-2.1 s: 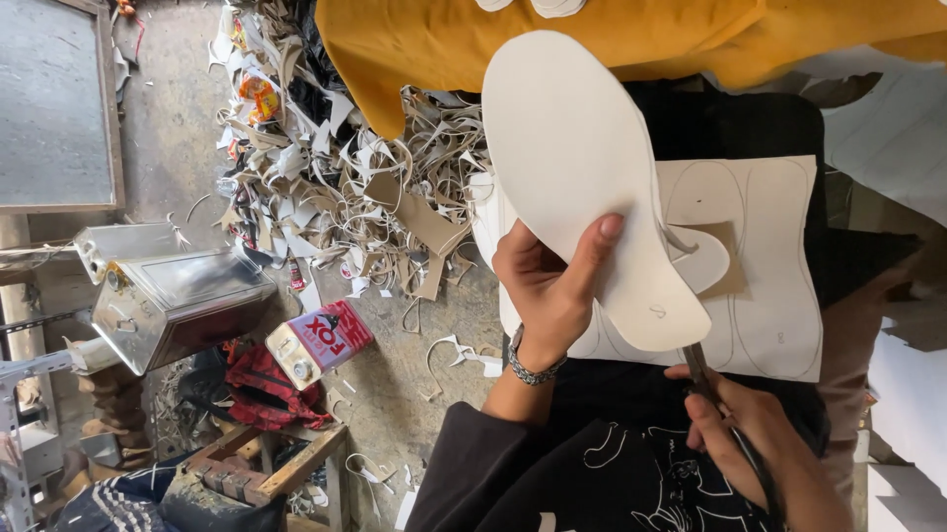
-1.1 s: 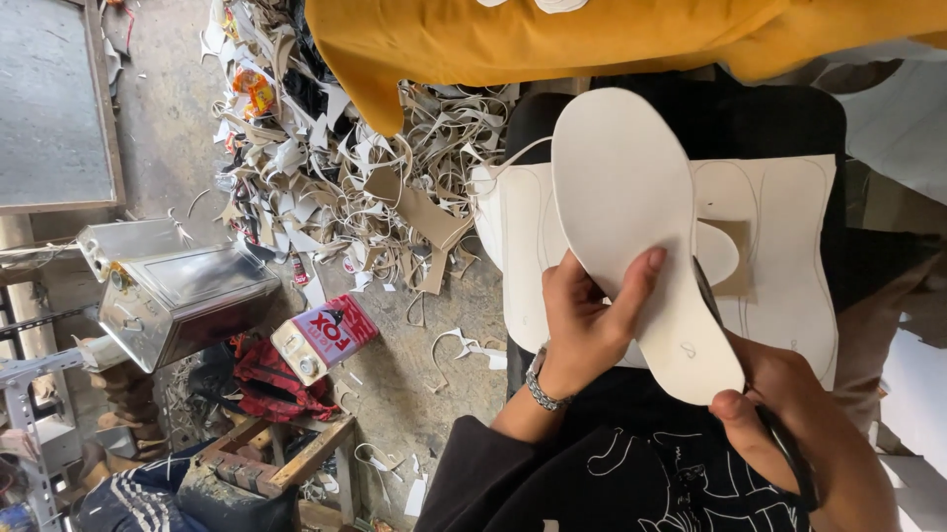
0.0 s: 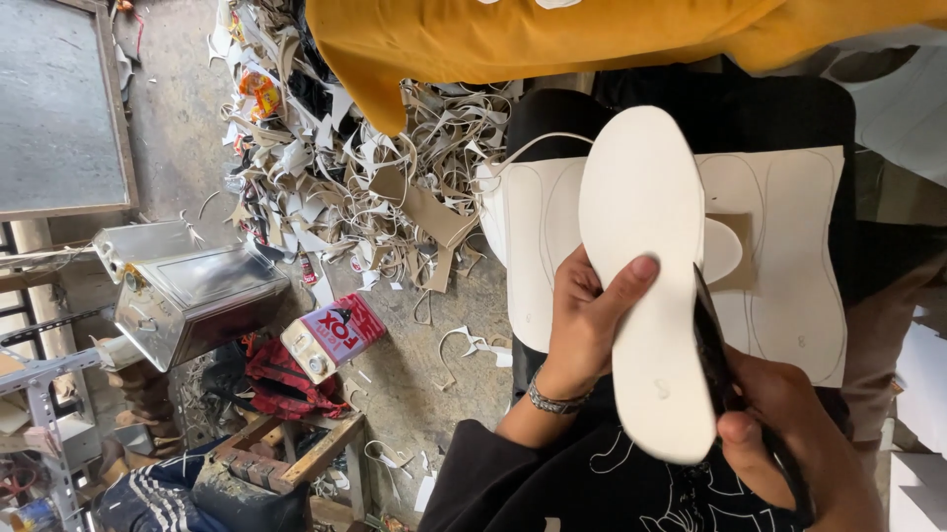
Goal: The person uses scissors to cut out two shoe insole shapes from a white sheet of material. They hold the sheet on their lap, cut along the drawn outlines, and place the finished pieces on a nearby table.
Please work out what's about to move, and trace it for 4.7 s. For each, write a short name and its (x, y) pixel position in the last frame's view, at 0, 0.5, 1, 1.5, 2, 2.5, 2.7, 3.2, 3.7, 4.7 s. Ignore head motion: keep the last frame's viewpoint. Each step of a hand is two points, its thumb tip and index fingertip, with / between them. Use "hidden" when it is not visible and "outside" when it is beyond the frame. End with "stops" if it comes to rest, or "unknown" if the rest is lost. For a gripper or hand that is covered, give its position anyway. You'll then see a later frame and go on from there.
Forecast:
black-handled scissors: (725, 384) (714, 299) (732, 375) (743, 379) (755, 382) (764, 375) (770, 373) (776, 374) (785, 372) (827, 313)
white insole marked 8: (651, 281) (658, 315) (648, 311) (663, 336) (678, 348) (685, 351) (687, 348) (683, 356) (685, 357) (764, 208)
left hand: (653, 260)/(647, 269) (672, 292)/(644, 268) (666, 294)/(653, 268) (689, 320)/(678, 288) (703, 335)/(696, 301) (712, 354)/(709, 317) (712, 361)/(708, 308) (706, 361)/(710, 312) (707, 360)/(710, 309) (783, 208)/(739, 182)
right hand: (739, 410)/(716, 416) (706, 370)/(699, 388) (718, 390)/(728, 414) (725, 382)/(719, 384) (746, 390)/(747, 400) (764, 405)/(763, 403) (771, 409)/(777, 404) (783, 413)/(778, 401) (761, 388)/(777, 391) (798, 324)/(754, 306)

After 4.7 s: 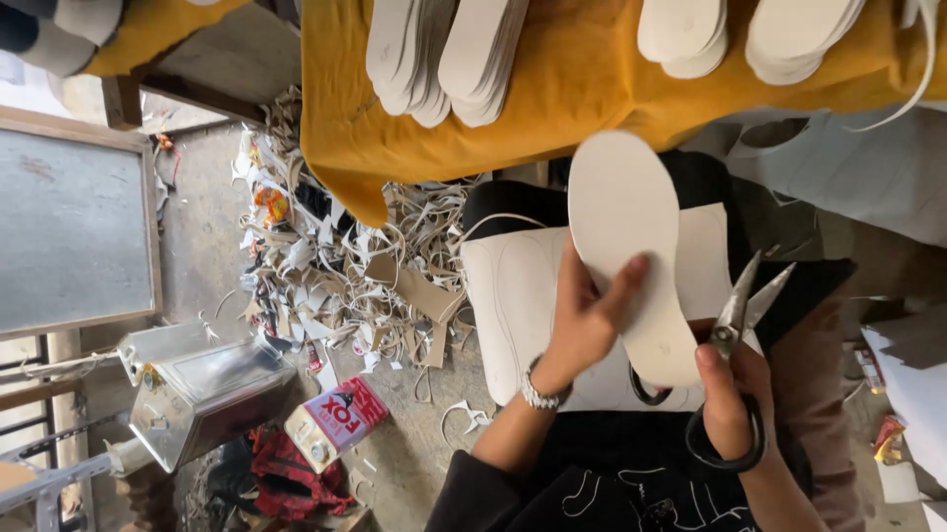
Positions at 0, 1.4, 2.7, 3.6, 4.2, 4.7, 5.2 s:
black-handled scissors: (728, 337) (773, 311) (787, 306) (783, 432) (776, 427) (788, 422) (787, 414)
white sheet with insole outlines: (540, 310) (540, 310) (601, 305) (648, 285) stops
left hand: (641, 252)/(616, 237) (599, 337)/(615, 318) (633, 398)/(630, 398) (718, 356)/(731, 385) (729, 343)/(738, 388) (733, 356)/(740, 405) (733, 363)/(737, 411)
right hand: (704, 348)/(675, 339) (790, 308)/(745, 281) (807, 301)/(748, 284) (759, 432)/(759, 456) (746, 433)/(756, 446) (756, 432)/(779, 447) (761, 428)/(788, 443)

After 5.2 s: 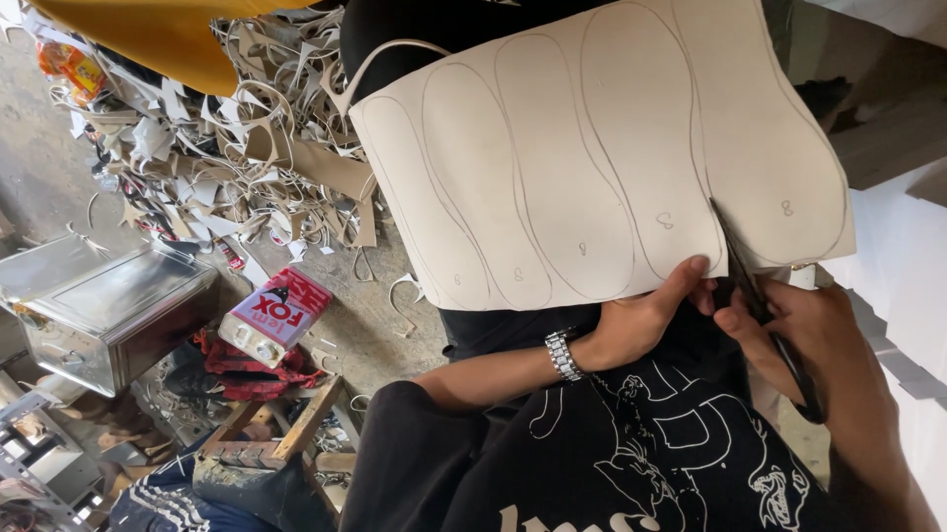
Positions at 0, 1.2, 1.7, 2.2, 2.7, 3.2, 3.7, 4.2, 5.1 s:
black-handled scissors: (749, 293) (716, 280) (710, 264) (708, 250) (696, 257) (703, 244) (717, 240) (730, 225) (731, 213)
left hand: (704, 258)/(701, 310) (686, 288)/(669, 326) (677, 297)/(669, 327) (625, 331)/(648, 316) (599, 298)/(636, 242) (613, 304)/(657, 255) (615, 303)/(662, 256) (619, 300)/(668, 257) (705, 21)/(673, 31)
right hand: (720, 314)/(744, 319) (698, 278)/(697, 327) (704, 263)/(699, 324) (695, 261)/(688, 313) (683, 269)/(671, 301) (680, 266)/(668, 257) (692, 264)/(688, 264) (693, 235)/(720, 266) (690, 234)/(732, 254)

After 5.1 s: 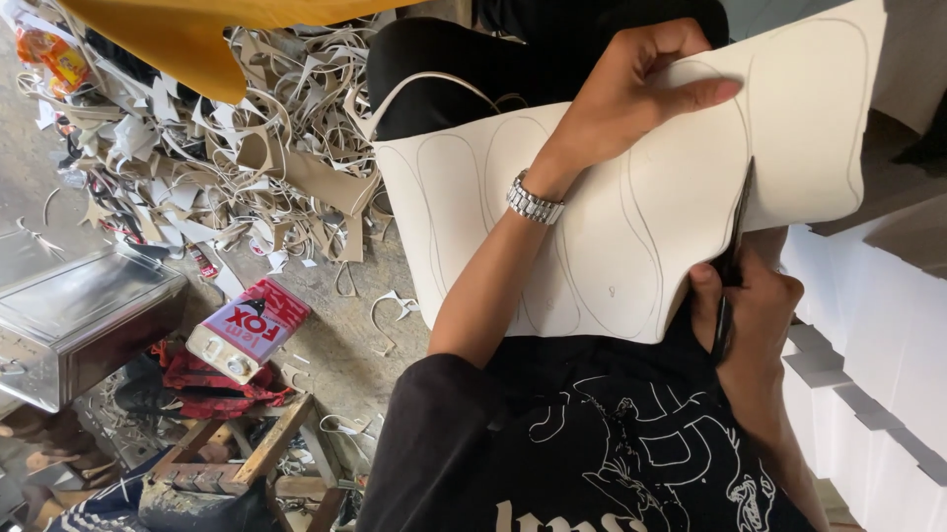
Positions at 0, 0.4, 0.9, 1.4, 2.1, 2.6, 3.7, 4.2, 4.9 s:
black-handled scissors: (734, 254) (743, 255) (749, 248) (751, 240) (764, 224) (764, 201) outside (754, 313) (684, 320)
white sheet with insole outlines: (621, 199) (624, 200) (618, 206) (618, 203) (615, 214) (591, 233) (536, 219) stops
white insole piece with pencil outline: hidden hidden hidden hidden hidden (829, 112) (915, 122) (663, 328) (586, 317)
left hand: (736, 88)/(704, 92) (743, 100)/(708, 97) (738, 101)/(695, 101) (740, 108)/(696, 104) (748, 131)/(762, 74) (752, 139)/(778, 35) (932, 102)/(943, 96) (695, 335)/(687, 331) (601, 278)/(591, 293)
right hand: (699, 271)/(731, 291) (703, 272)/(747, 291) (709, 265)/(758, 279) (709, 251)/(756, 270) (711, 238)/(772, 256) (711, 207)/(766, 237) (879, 303)/(872, 275) (686, 320)/(723, 333) (636, 364)/(676, 316)

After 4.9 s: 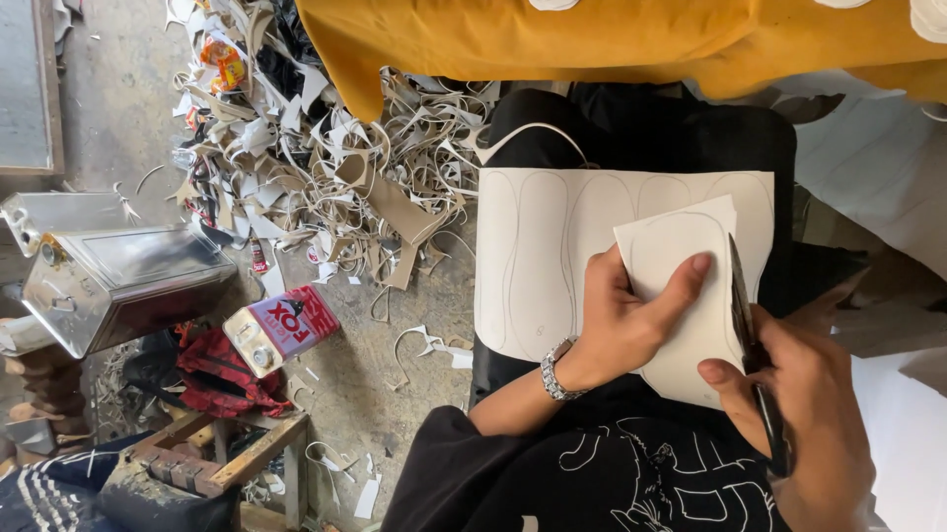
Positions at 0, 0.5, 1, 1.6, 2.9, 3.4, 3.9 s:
black-handled scissors: (749, 343) (750, 346) (764, 352) (773, 360) (802, 380) (805, 375) (806, 371)
white insole piece with pencil outline: (684, 296) (683, 313) (691, 316) (699, 318) (679, 347) (662, 365) (646, 372)
left hand: (706, 260)/(689, 278) (702, 261)/(670, 303) (715, 280)/(696, 315) (726, 305)/(690, 334) (713, 349)/(698, 355) (715, 362)/(684, 360) (711, 366)/(674, 361)
right hand: (705, 368)/(736, 348) (698, 372)/(731, 342) (700, 376)/(749, 343) (712, 396)/(760, 346) (721, 411)/(793, 376) (723, 415)/(817, 386) (724, 402)/(812, 385)

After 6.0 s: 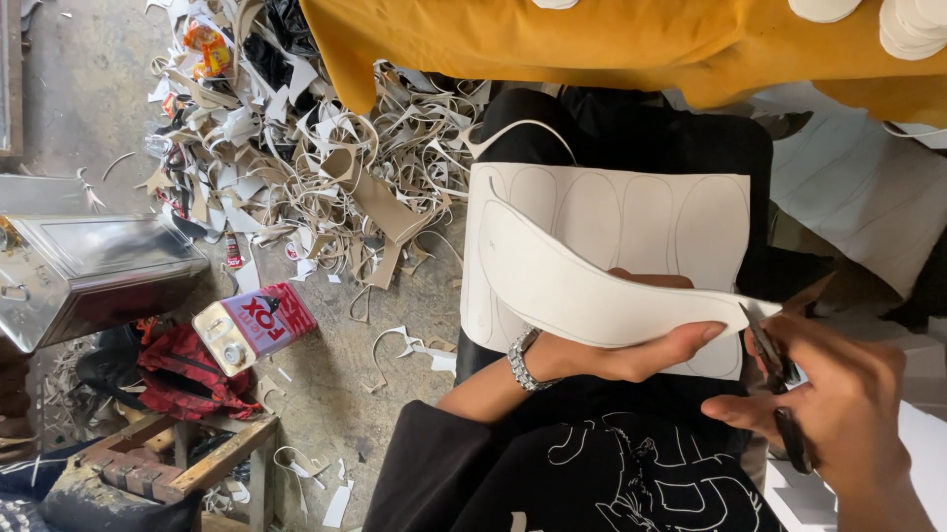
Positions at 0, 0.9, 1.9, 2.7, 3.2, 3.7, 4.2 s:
black-handled scissors: (772, 362) (777, 370) (759, 374) (738, 364) (735, 366) (733, 360) (731, 351)
white insole piece with pencil outline: (592, 293) (596, 245) (634, 234) (601, 230) (612, 232) (617, 238) (622, 231)
left hand: (675, 299)/(689, 291) (644, 313)/(701, 336) (674, 319)/(687, 277) (658, 309)/(676, 297) (677, 311)/(680, 315) (685, 313)/(690, 299) (686, 317)/(688, 318)
right hand: (702, 401)/(760, 368) (705, 412)/(771, 366) (695, 402)/(756, 382) (674, 390)/(733, 367) (672, 394)/(721, 344) stops

